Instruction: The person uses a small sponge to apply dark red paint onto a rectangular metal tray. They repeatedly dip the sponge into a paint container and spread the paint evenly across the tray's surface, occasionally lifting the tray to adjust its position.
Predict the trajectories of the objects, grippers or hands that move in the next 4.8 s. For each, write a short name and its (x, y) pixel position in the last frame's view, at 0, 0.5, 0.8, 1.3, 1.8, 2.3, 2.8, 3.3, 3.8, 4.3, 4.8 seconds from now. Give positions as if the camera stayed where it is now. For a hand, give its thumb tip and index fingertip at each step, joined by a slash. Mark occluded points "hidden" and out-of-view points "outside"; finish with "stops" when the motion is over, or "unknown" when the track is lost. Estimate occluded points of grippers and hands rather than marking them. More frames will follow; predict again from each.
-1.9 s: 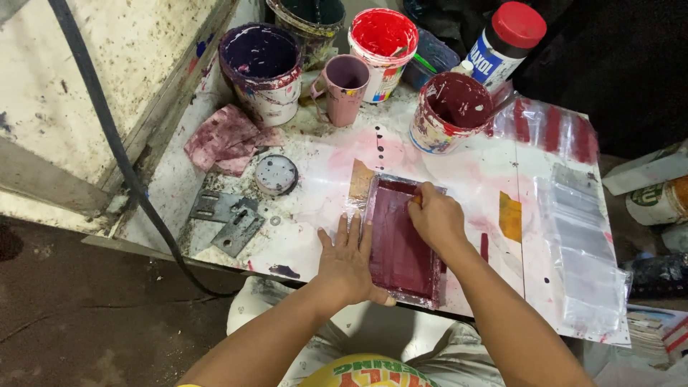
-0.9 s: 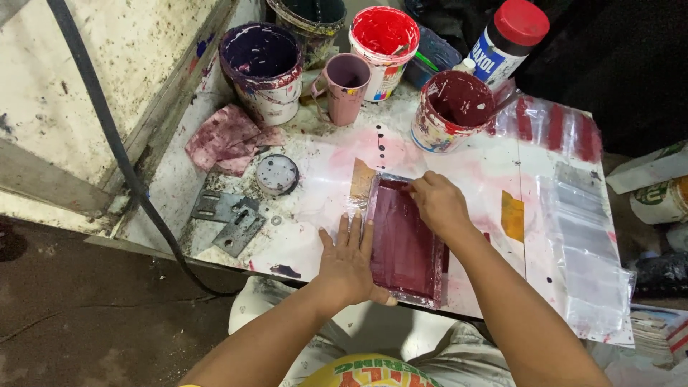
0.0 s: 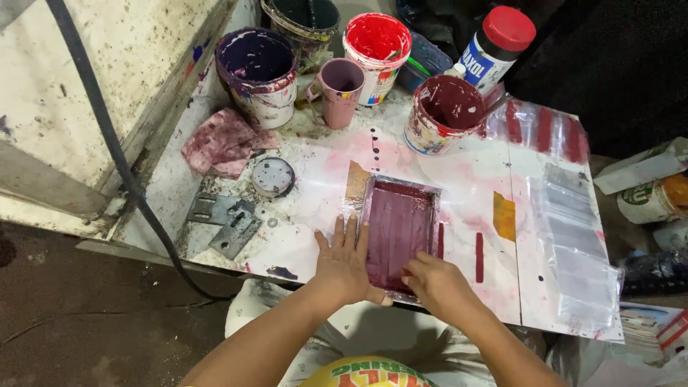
small orange paint-stained sponge: (406, 274) (409, 206) (413, 201) (410, 208) (395, 188) (381, 199) (401, 219) (399, 199) (403, 204) (407, 209) (413, 203)
right hand: (406, 278)/(407, 275) (403, 211)/(412, 202) (406, 207)/(414, 198) (406, 213)/(411, 206) (402, 190)/(402, 190) (383, 206)/(388, 210) (409, 224)/(410, 217) (402, 204)/(402, 201) (409, 287)/(405, 281) (408, 210)/(417, 205) (409, 207)/(418, 206)

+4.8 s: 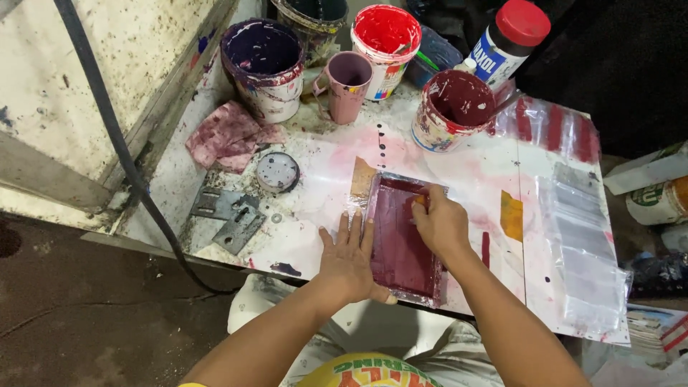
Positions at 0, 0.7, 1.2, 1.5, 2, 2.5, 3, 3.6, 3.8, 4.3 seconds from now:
small orange paint-stained sponge: (419, 201) (418, 210) (408, 188) (404, 229) (409, 278) (414, 204) (421, 199) (405, 272) (397, 280) (395, 261)
right hand: (415, 205)/(424, 204) (416, 215)/(424, 211) (417, 187)/(416, 185) (405, 228)/(414, 233) (412, 278)/(419, 279) (415, 205)/(421, 199) (419, 201)/(422, 193) (409, 272)/(414, 273) (404, 283)/(400, 279) (399, 256)/(407, 257)

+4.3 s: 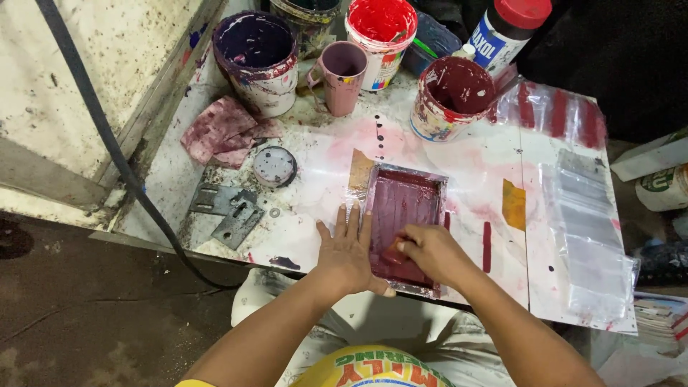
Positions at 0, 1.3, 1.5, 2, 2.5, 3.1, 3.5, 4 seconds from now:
small orange paint-stained sponge: (394, 252) (406, 268) (409, 242) (414, 182) (414, 181) (418, 177) (415, 189) (418, 186)
right hand: (398, 247)/(407, 248) (407, 261)/(411, 266) (414, 234)/(404, 231) (417, 185)/(418, 181) (422, 180)/(419, 178) (428, 180)/(425, 177) (421, 189)/(421, 184) (423, 190)/(427, 172)

